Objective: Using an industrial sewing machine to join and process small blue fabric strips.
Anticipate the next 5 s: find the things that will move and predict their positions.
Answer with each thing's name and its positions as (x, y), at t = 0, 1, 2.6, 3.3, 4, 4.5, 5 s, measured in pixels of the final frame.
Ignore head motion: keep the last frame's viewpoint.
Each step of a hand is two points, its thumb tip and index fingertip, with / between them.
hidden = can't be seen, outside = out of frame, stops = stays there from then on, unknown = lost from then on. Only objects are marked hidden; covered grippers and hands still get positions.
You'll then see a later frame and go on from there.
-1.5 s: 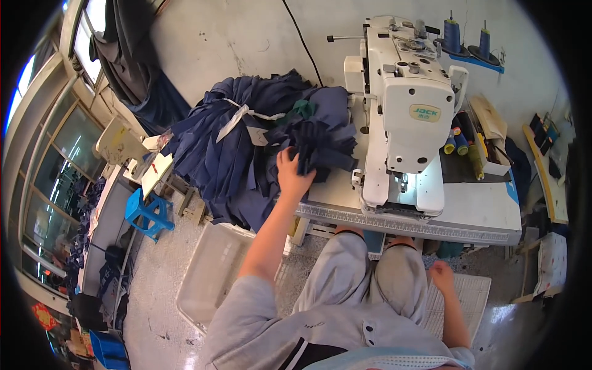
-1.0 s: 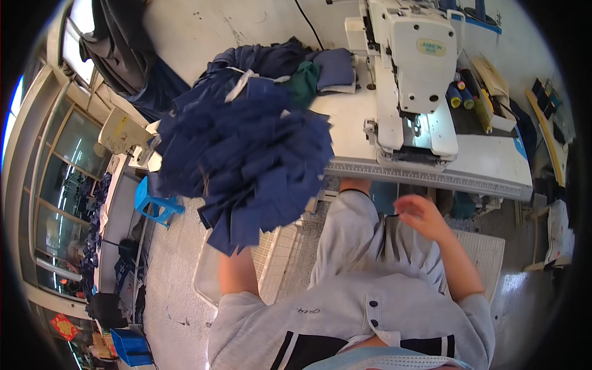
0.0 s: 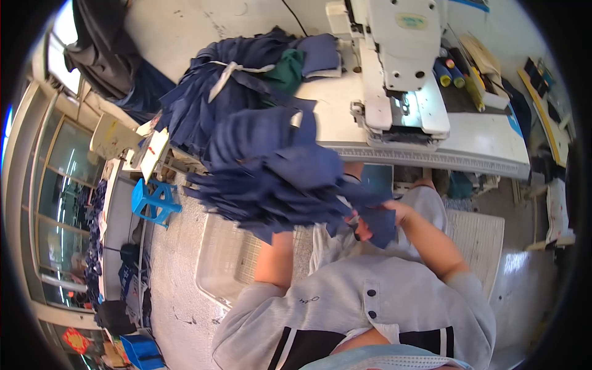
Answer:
chained bundle of small blue fabric strips: (276, 176) (341, 228) (305, 232) (259, 228) (277, 210) (295, 221) (301, 237)
white plastic basket: (242, 259) (242, 259) (242, 259) (244, 252) (267, 246) (263, 239) (263, 239)
left hand: (288, 183)/(303, 164) (327, 212)/(336, 207) (288, 223)/(293, 215) (271, 257)/(262, 254) (305, 242)/(296, 235) (248, 203)/(249, 197) (305, 220)/(307, 213)
right hand: (375, 195)/(353, 212) (516, 195)/(513, 202) (553, 214)/(541, 218) (416, 234)/(422, 238) (476, 231)/(484, 237) (477, 224)/(477, 233) (507, 231)/(509, 233)

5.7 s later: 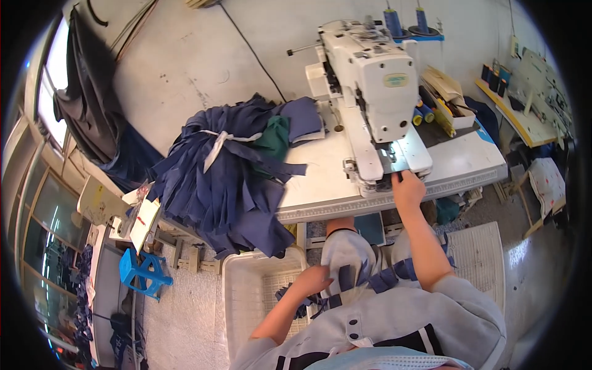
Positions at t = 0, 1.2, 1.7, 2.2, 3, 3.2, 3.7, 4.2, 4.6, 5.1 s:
small metal bobbin case: hidden hidden (404, 181) (406, 228) (400, 233) (393, 235) (386, 231) (400, 180) hidden hidden
left hand: (331, 284)/(326, 277) (364, 269)/(361, 264) (380, 218)/(376, 201) (402, 235)/(401, 218) (395, 242)/(399, 228) (389, 244)/(395, 231) (377, 237)/(387, 226) (375, 215)/(376, 202) (375, 233)/(378, 223) (374, 239)/(377, 228)
right hand: (393, 174)/(399, 177) (396, 167)/(403, 171) (404, 185)/(404, 182) (410, 236)/(401, 218) (400, 241)/(397, 225) (399, 241)/(394, 232) (403, 232)/(401, 226) (396, 186)/(400, 183) (397, 171)/(398, 172) (406, 168)/(408, 173)

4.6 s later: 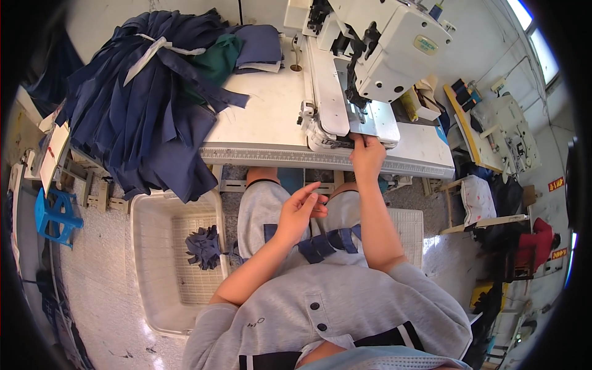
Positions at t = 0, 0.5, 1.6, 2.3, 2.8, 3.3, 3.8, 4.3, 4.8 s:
chained bundle of small blue fabric strips: (204, 247) (204, 247) (208, 246) (248, 248) (319, 233) (335, 212) (299, 197) (314, 214) (324, 198)
left hand: (314, 193)/(317, 182) (311, 198)/(314, 187) (320, 247)/(309, 229) (238, 237)/(237, 238) (352, 230)/(360, 208) (368, 195)/(372, 193) (356, 170)/(358, 171) (356, 197)/(355, 168) (357, 194)/(364, 185)
right hand: (352, 132)/(352, 134) (360, 133)/(360, 138) (382, 167)/(381, 160) (351, 228)/(347, 221) (394, 224)/(392, 217) (394, 173)/(389, 178) (358, 195)/(360, 178) (386, 188)/(390, 182) (378, 217)/(381, 182)

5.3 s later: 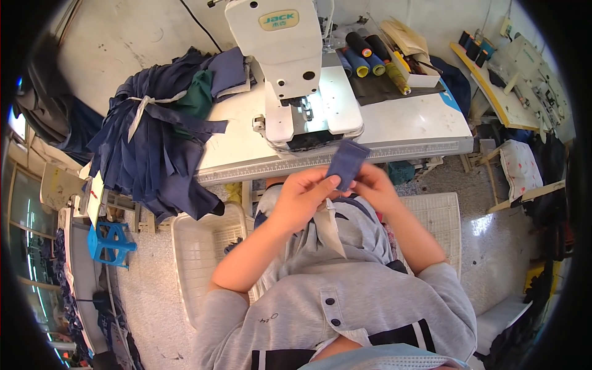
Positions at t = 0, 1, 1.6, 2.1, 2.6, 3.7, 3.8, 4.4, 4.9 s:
chained bundle of small blue fabric strips: (338, 190) (227, 251) (250, 251) (259, 251) (265, 249) (222, 243) (226, 240) (452, 229) (428, 243)
left hand: (333, 174)/(347, 173) (208, 274)/(213, 274) (259, 252)/(257, 253) (258, 248)/(258, 249) (266, 251)/(265, 252) (209, 238)/(209, 243) (213, 233)/(214, 237) (426, 205)/(428, 210) (378, 203)/(378, 209)
right hand: (349, 184)/(344, 168) (248, 229)/(249, 223) (271, 223)/(263, 221) (282, 224)/(269, 219) (281, 221)/(266, 217) (254, 246)/(249, 233) (256, 245)/(251, 231) (458, 209)/(450, 201) (419, 232)/(429, 220)

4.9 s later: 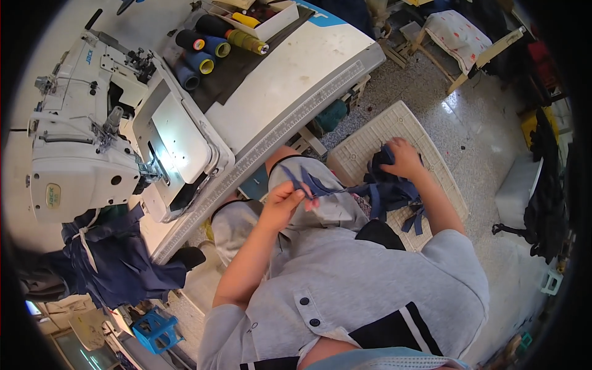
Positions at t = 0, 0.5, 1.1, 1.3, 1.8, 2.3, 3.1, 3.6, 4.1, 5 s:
chained bundle of small blue fabric strips: (390, 185) (366, 203) (358, 171) (347, 166) (308, 233) (314, 230) (260, 228) (254, 223) (273, 210) (278, 210)
left hand: (300, 193)/(305, 197) (157, 319)/(151, 309) (202, 284)/(207, 285) (204, 268)/(210, 269) (183, 257)/(201, 260) (199, 211)/(220, 225) (200, 209)/(188, 202) (192, 203)/(185, 193) stops
right hand: (380, 169)/(385, 150) (342, 210)/(343, 212) (262, 200)/(263, 196) (269, 205)/(269, 201) (239, 221)/(227, 214) (239, 226)/(239, 214) (206, 194)/(191, 189) (208, 196)/(195, 182) (176, 156)/(172, 144) (187, 169)/(175, 154)

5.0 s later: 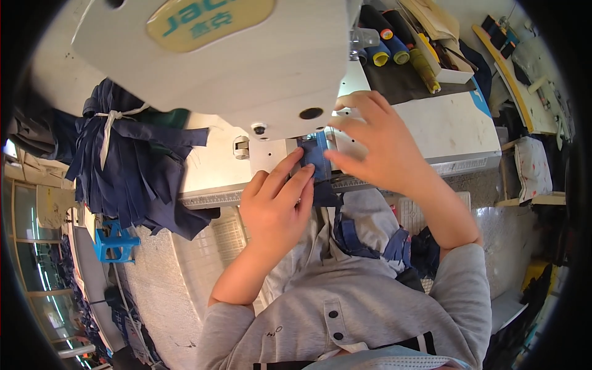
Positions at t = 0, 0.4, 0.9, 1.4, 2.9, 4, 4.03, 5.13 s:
chained bundle of small blue fabric strips: (407, 250) (399, 253) (391, 249) stops
left hand: (305, 179)/(306, 168) (307, 179)/(307, 164) (310, 183)/(309, 169) (313, 183)/(310, 167) (311, 186)/(311, 172) (310, 188)/(311, 170) stops

